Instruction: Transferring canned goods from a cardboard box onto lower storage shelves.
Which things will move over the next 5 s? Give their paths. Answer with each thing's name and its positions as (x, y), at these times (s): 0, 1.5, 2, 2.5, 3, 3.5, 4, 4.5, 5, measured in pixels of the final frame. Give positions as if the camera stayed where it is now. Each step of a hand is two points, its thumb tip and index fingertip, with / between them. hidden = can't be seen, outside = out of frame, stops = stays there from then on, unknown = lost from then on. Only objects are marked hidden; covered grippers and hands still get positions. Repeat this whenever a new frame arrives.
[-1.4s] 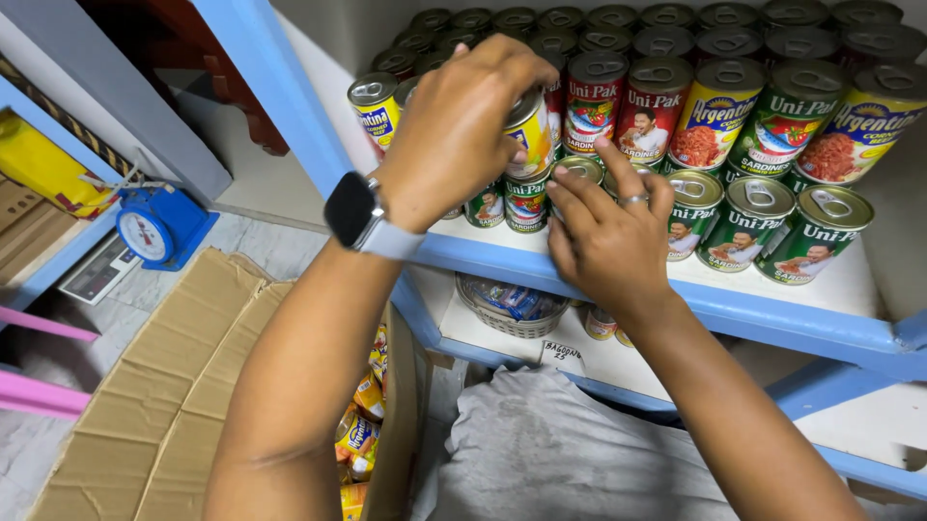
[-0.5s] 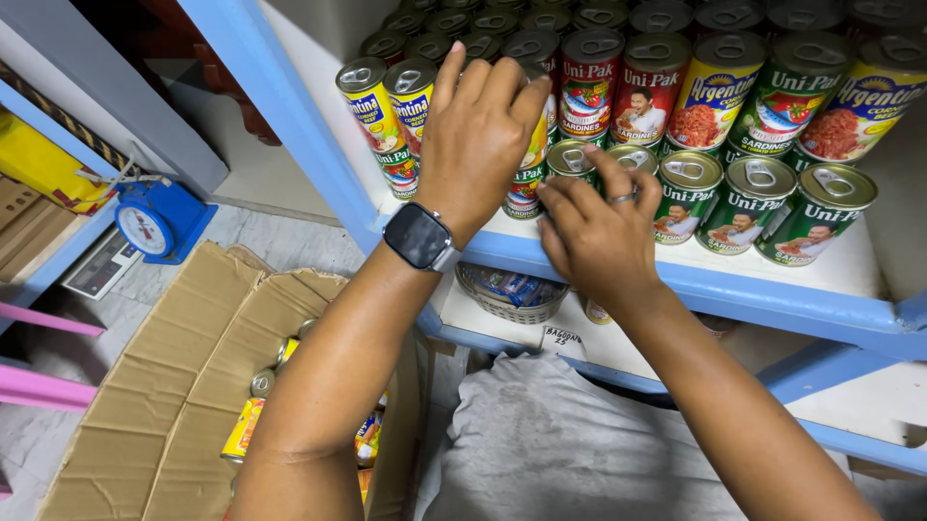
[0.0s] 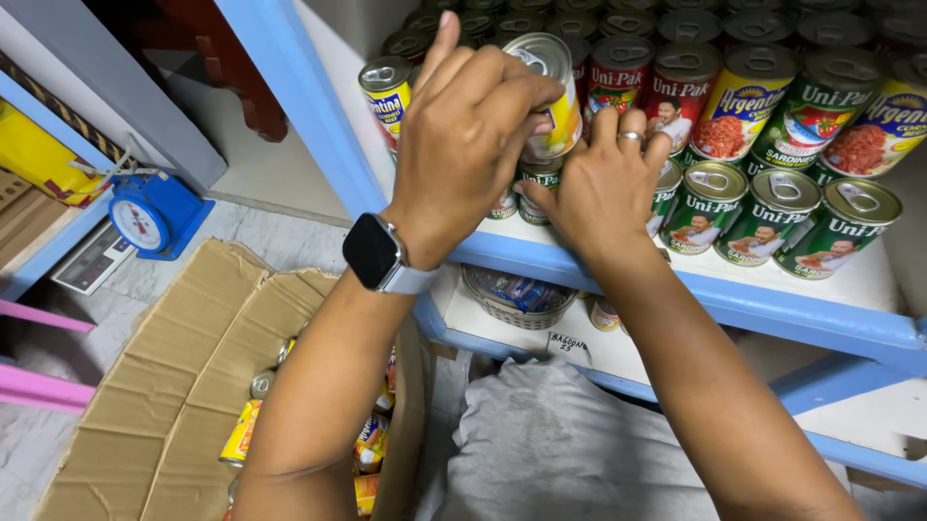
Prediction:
yellow Argentina corned beef can: (546, 95) (551, 136) (512, 155) stops
yellow Argentina corned beef can: hidden hidden hidden hidden hidden (260, 493) (543, 308) (601, 154) (593, 127)
left hand: (537, 119)/(552, 92) (542, 131)/(569, 87) (339, 398)/(329, 371) outside/(212, 505) outside outside/(251, 460) (534, 360)/(512, 256) (587, 197)/(616, 94) (571, 150)/(604, 83)
right hand: (527, 186)/(583, 144) (555, 209)/(574, 161) (436, 477)/(421, 454) outside outside outside/(360, 470) (566, 344)/(584, 274) (599, 228)/(616, 197) (601, 236)/(614, 206)

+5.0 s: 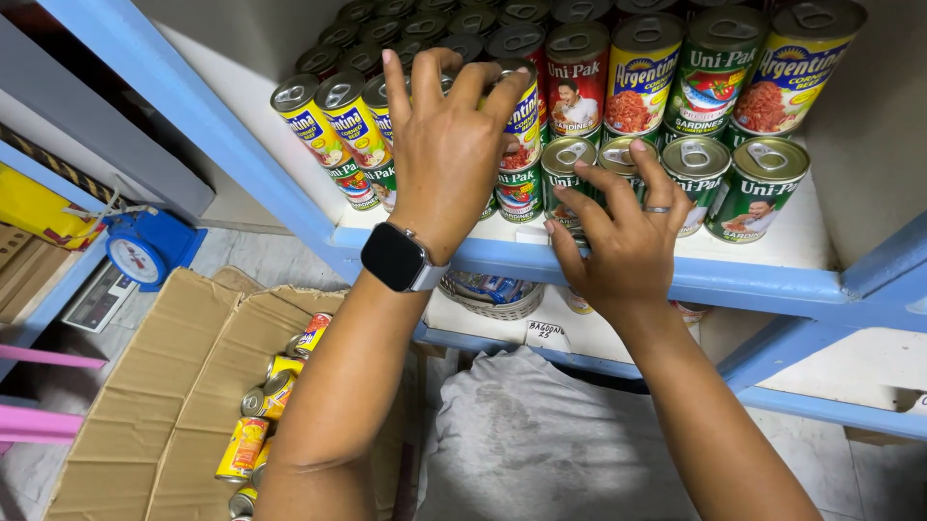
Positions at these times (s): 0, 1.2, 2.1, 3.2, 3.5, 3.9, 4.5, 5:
yellow Argentina corned beef can: (517, 119) (483, 113) (537, 115) (547, 114) (534, 122) stops
left hand: (509, 142)/(527, 70) (449, 169)/(408, 162) (519, 116)/(513, 72) (502, 119)/(517, 67) (408, 233)/(391, 173) (208, 501)/(208, 483) (257, 514)/(245, 513) (269, 448)/(273, 391)
right hand: (554, 226)/(562, 195) (499, 173)/(547, 127) (526, 198)/(553, 147) (539, 208)/(559, 148) (550, 225)/(566, 171) (417, 460)/(405, 429) (406, 450)/(406, 421) (414, 432)/(408, 384)

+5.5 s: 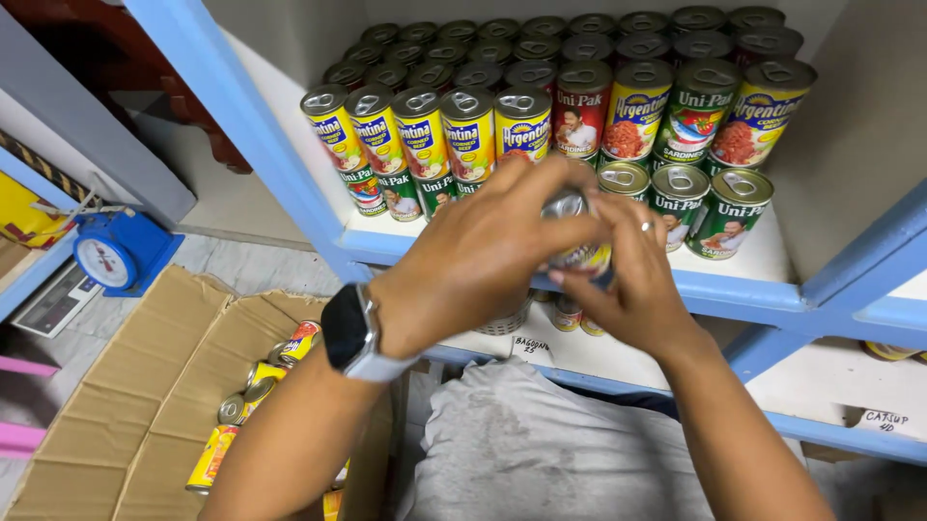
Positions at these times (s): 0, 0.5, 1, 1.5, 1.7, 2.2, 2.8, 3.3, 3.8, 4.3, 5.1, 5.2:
yellow Argentina corned beef can: (577, 239) (587, 148) (594, 147) (560, 149) stops
yellow Argentina corned beef can: (298, 343) (298, 343) (298, 343) (298, 343) (298, 343) (298, 343) (298, 343) (298, 343) (288, 353) (314, 383) (634, 148) (636, 148)
left hand: (540, 259)/(602, 228) (577, 164)/(612, 98) (579, 123)/(598, 99) (436, 239)/(439, 197) (271, 368)/(267, 338) outside (214, 476)/(193, 470) (272, 366)/(258, 350) (305, 370)/(258, 368) (297, 413)/(304, 360) (626, 176)/(673, 98) (630, 164)/(678, 91)
right hand: (554, 283)/(587, 201) (578, 208)/(638, 134) (591, 210)/(621, 147) (605, 219)/(623, 167) (568, 313)/(578, 280) (403, 502)/(396, 471) (406, 499)/(400, 469) (413, 495)/(409, 466) (416, 490)/(412, 463) (428, 442)/(411, 402) (619, 208)/(677, 150) (624, 208)/(666, 159)

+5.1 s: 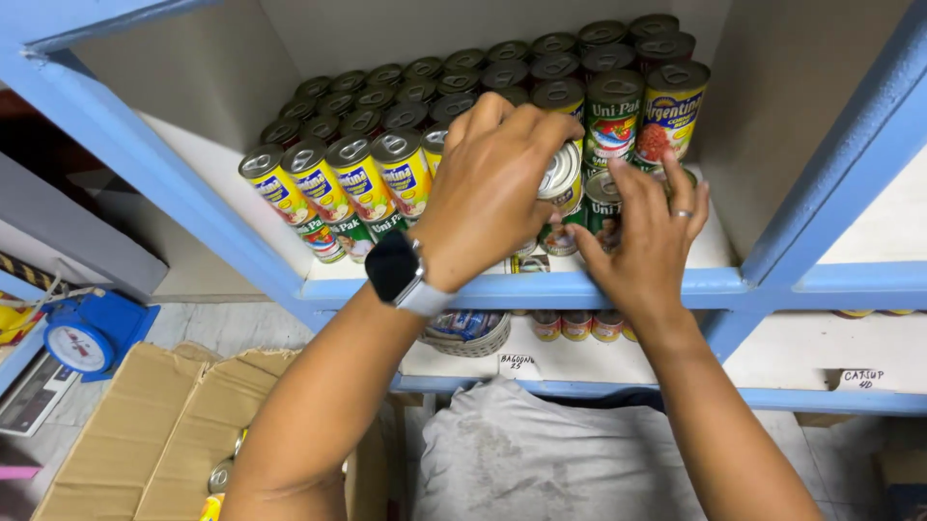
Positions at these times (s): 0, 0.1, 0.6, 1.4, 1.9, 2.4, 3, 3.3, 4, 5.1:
yellow Argentina corned beef can: (559, 177) (565, 174) (568, 160) (575, 159) (548, 178) stops
yellow Argentina corned beef can: (292, 463) (292, 463) (292, 463) (292, 463) (292, 463) (292, 463) (292, 463) (306, 476) hidden (664, 189)
left hand: (549, 208)/(574, 131) (554, 195)/(582, 121) (558, 167)/(580, 124) (555, 161)/(582, 106) (381, 359)/(365, 318) outside/(282, 508) (366, 414)/(363, 396) (369, 439)/(365, 417) (349, 464)/(347, 446) (601, 258)/(597, 215)
right hand: (559, 235)/(601, 173) (566, 232)/(596, 181) (570, 231)/(592, 190) (574, 231)/(593, 189) (545, 315)/(559, 272) outside outside outside outside (648, 214)/(710, 178)

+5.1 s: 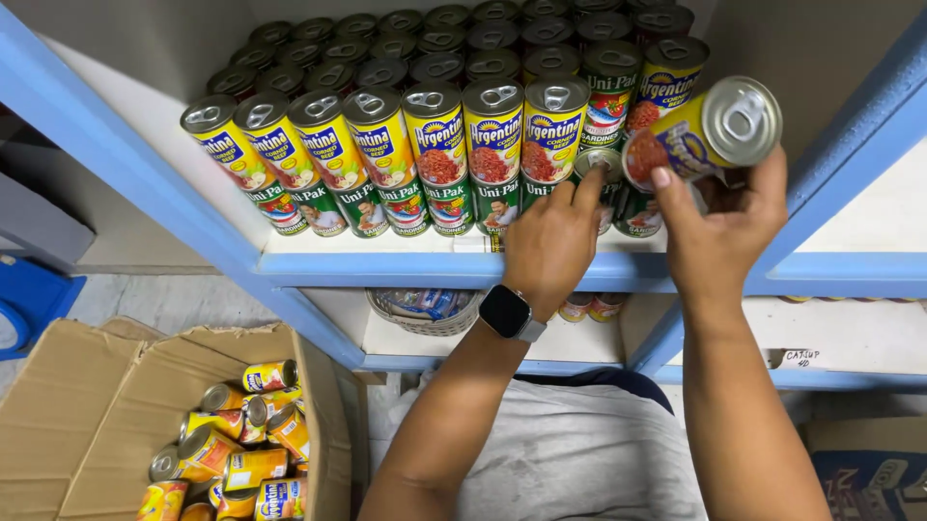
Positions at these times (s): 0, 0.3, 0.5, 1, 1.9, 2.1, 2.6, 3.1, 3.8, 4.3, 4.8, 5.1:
yellow Argentina corned beef can: (702, 133) (645, 123) (624, 120) (616, 123) (614, 123) (615, 124) (616, 126) (610, 128) hidden hidden hidden hidden
yellow-orange labeled can: hidden hidden hidden hidden hidden hidden hidden hidden hidden hidden outside (279, 482)
left hand: (603, 216)/(601, 172) (601, 218)/(605, 189) (602, 218)/(604, 189) (595, 215)/(600, 206) (599, 220)/(586, 221) (601, 225)/(583, 226) (602, 225)/(585, 223) (576, 223)/(574, 216) (191, 451)/(171, 446) (251, 492)/(229, 486) outside (315, 487)/(253, 468)
right hand: (662, 169)/(726, 131) (623, 155)/(670, 112) (607, 152)/(640, 111) (598, 155)/(640, 115) (590, 185)/(657, 96) (594, 180)/(665, 92) (589, 187)/(669, 85) (588, 197)/(677, 77) unknown

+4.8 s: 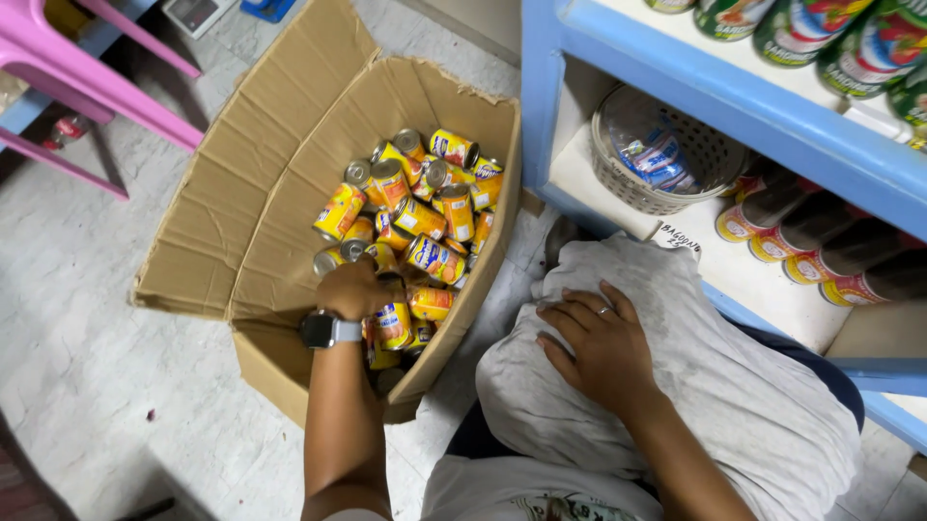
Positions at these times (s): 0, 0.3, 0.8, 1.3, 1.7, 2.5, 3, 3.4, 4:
yellow-orange labeled can: (380, 262) (514, 246) outside (915, 286) hidden hidden hidden hidden hidden
yellow can with blue lettering: (436, 260) (436, 260) (436, 260) (436, 260) (458, 231) (443, 258) (443, 258) (443, 258) hidden
yellow Argentina corned beef can: hidden hidden hidden hidden hidden (387, 352) (496, 228) outside outside
left hand: (412, 301)/(378, 280) (537, 272)/(501, 218) (811, 390)/(835, 321) (429, 202)/(420, 175) (451, 257)/(434, 195) (396, 333)/(379, 323) (471, 248)/(446, 238) outside (915, 175)/(916, 152)
right hand: (542, 341)/(542, 314) (552, 331)/(592, 265) (851, 291)/outside (825, 331)/(840, 319) (513, 325)/(518, 247) (507, 321)/(473, 275) (541, 302)/(553, 254) outside outside

